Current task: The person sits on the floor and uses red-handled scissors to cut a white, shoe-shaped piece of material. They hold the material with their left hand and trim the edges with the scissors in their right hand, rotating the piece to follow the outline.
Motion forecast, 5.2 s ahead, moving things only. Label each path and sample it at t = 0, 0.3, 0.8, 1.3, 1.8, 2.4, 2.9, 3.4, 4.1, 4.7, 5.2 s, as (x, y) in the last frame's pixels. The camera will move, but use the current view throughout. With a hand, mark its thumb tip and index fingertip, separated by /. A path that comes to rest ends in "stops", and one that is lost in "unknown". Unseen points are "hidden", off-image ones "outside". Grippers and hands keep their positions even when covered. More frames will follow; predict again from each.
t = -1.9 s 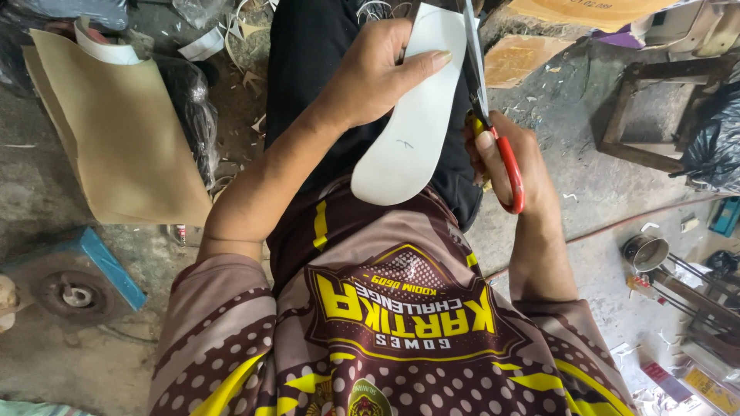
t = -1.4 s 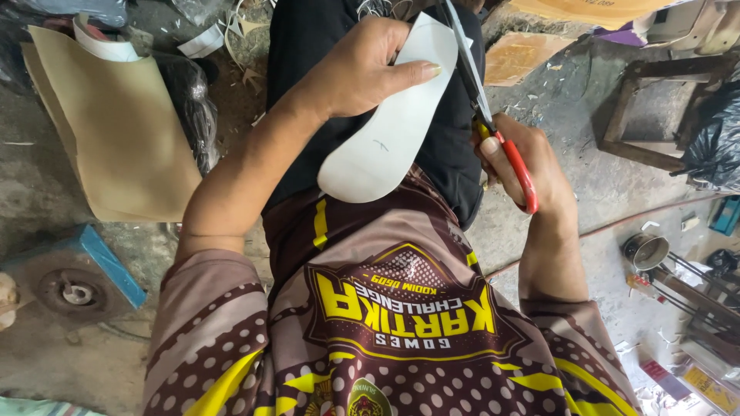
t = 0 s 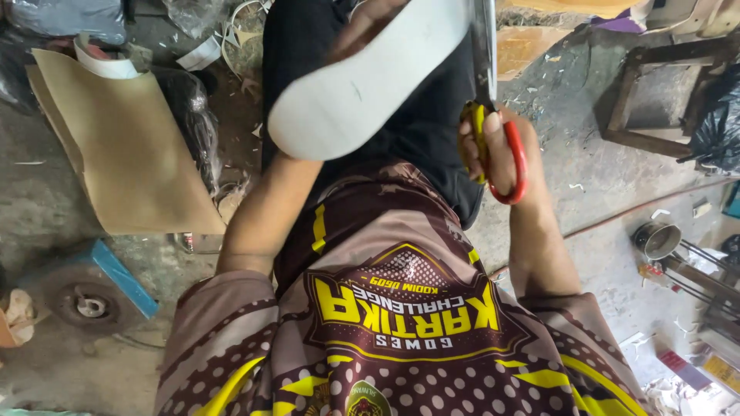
red-handled scissors: (489, 106) (475, 104) (508, 77) (548, 46) (532, 65) (461, 110) (462, 108) (460, 106) (467, 106) stops
white shoe-shaped piece: (370, 79) (438, 126) (405, 74) (442, 55) (393, 44) (361, 44) (369, 48) (366, 49) (359, 53) stops
left hand: (369, 42)/(404, 2) (446, 90)/(457, 43) (419, 67)/(428, 68) (410, 75)/(382, 112) (466, 69)/(475, 49) (438, 25)/(445, 39) (443, 30)/(450, 55) (439, 24)/(449, 47) (437, 35)/(447, 20) (438, 24)/(446, 32) (440, 44)/(442, 12)
right hand: (492, 117)/(461, 134) (468, 111)/(452, 142) (469, 87)/(470, 100) (482, 51)/(507, 55) (476, 72)/(482, 99) (450, 132)/(435, 130) (451, 122)/(436, 132) (448, 121)/(436, 127) (456, 119)/(447, 134) stops

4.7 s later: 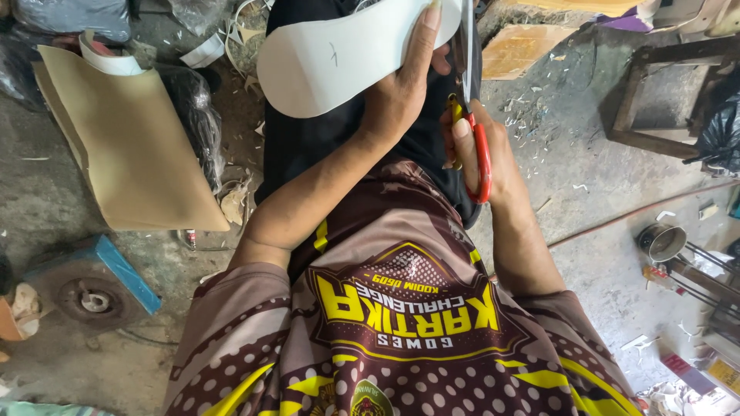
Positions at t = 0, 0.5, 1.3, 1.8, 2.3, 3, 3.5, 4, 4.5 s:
red-handled scissors: (467, 106) (471, 107) (479, 113) (482, 114) (486, 118) (485, 120) (481, 123) (513, 81) (486, 93)
white shoe-shaped piece: (358, 52) (360, 51) (362, 45) (360, 40) (359, 40) (360, 40) (360, 38) (367, 41) (387, 29)
left hand: (438, 25)/(446, 32) (441, 45)/(443, 13) (450, 49)/(452, 61) (431, 54)/(446, 37) (420, 64)/(445, 50) (435, 75)/(403, 109) (419, 77)/(396, 105) (425, 97)/(409, 122) (392, 47)/(397, 29)
right hand: (456, 120)/(446, 130) (461, 119)/(448, 133) (472, 126)/(453, 135) (476, 134)/(465, 143) (482, 137)/(473, 148) (479, 145)/(484, 153) (476, 149)/(503, 159) (468, 101)/(472, 99) (440, 116)/(462, 106)

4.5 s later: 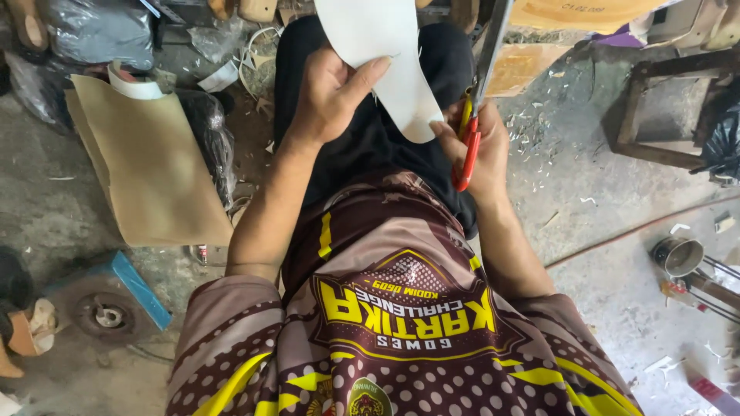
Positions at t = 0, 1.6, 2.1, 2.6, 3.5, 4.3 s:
red-handled scissors: (476, 104) (475, 110) (461, 101) (475, 93) (463, 101) (475, 58)
right hand: (434, 126)/(454, 116) (451, 126)/(459, 120) (440, 121)/(447, 115) (449, 112)/(456, 109) (441, 121)/(446, 124) (438, 85)/(456, 77)

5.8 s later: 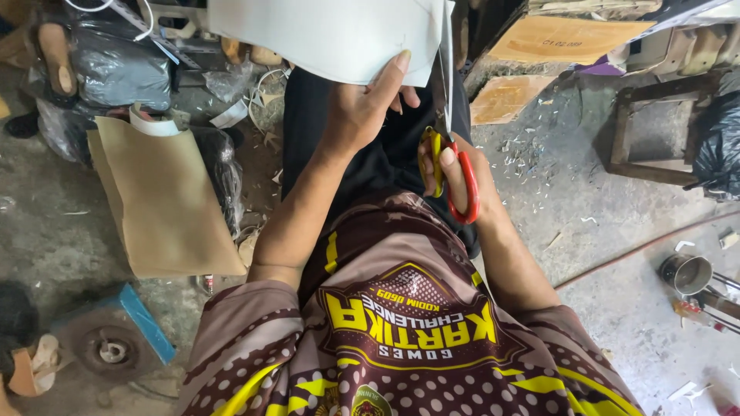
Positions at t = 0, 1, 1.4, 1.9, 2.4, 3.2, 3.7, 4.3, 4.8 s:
red-handled scissors: (446, 129) (454, 128) (454, 130) (453, 140) (463, 140) (459, 150) (461, 149) (456, 160) (455, 159)
white shoe-shaped piece: (335, 35) (344, 53) (342, 55) (355, 50) (364, 55) (368, 68) (371, 75) (367, 78) (375, 86)
left hand: (406, 64)/(416, 87) (413, 79)/(411, 116) (407, 84)/(405, 110) (380, 57)/(380, 54) (397, 68)/(397, 68) (395, 85)/(391, 77) (397, 92)/(396, 80) (354, 58)/(357, 57) (372, 74)/(371, 80)
right hand: (443, 149)/(423, 161) (452, 146)/(429, 152) (453, 148)/(431, 157) (453, 158)/(432, 168) (463, 159)/(439, 166) (459, 173)/(448, 180) (458, 169)/(451, 181) (454, 179)/(451, 192) (454, 179)/(444, 189)

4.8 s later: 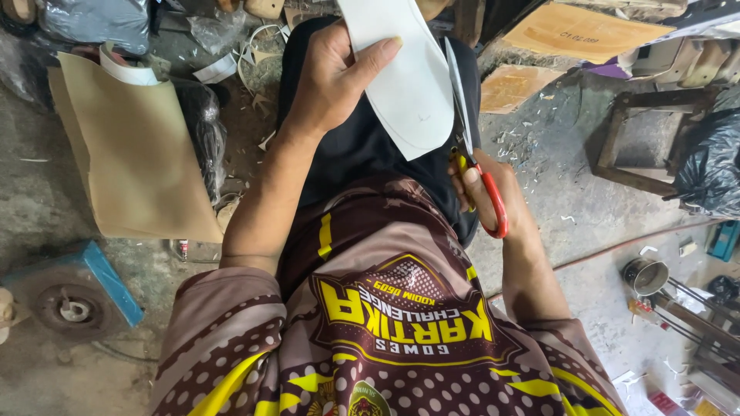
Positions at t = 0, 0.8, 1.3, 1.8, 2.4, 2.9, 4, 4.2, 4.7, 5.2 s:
red-handled scissors: (468, 150) (467, 152) (461, 154) (463, 154) (462, 155) (461, 155) (458, 156) (457, 156) (468, 180) (476, 195)
white shoe-shaped piece: (395, 60) (401, 78) (392, 68) (394, 70) (394, 71) (390, 74) (399, 88) (400, 89) (411, 97) (418, 103)
left hand: (395, 46)/(391, 52) (408, 72)/(398, 84) (388, 44)/(392, 48) (393, 51)/(393, 52) (394, 54)/(395, 56) (391, 56)/(393, 59) (394, 47)/(398, 46) (394, 49)/(398, 41) (405, 59)/(411, 54) (412, 71)/(410, 84)
right hand: (467, 173)/(451, 180) (464, 175)/(456, 185) (462, 177)/(449, 181) (461, 177)/(449, 182) (460, 175)/(455, 186) (455, 177)/(469, 193) (452, 176)/(470, 192) (449, 176)/(472, 192) (447, 171)/(458, 187) (450, 177)/(456, 189)

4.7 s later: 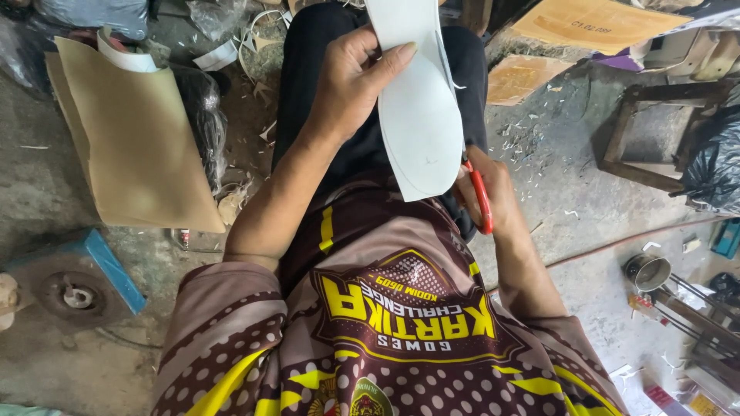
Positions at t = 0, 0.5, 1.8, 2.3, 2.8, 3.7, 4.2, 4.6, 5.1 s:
red-handled scissors: (473, 176) (480, 192) (488, 223) (495, 221) (469, 148) (475, 141) (489, 128) (493, 129) (492, 137)
white shoe-shaped piece: (416, 90) (424, 97) (440, 109) (442, 120) (427, 116) (429, 121) (428, 116) (418, 97) (407, 108)
left hand: (411, 49)/(418, 44) (418, 62)/(416, 77) (418, 45)/(415, 54) (428, 64)/(421, 81) (417, 45)/(403, 73) (433, 57)/(410, 81) (453, 49)/(410, 69) (454, 45)/(425, 61) (449, 70)/(401, 73)
right hand: (451, 166)/(462, 183) (454, 173)/(460, 185) (458, 160)/(468, 173) (457, 165)/(474, 177) (456, 168)/(477, 181) (467, 157)/(477, 177) (485, 148)/(469, 157) (488, 149)/(479, 162) (487, 156)/(480, 169)

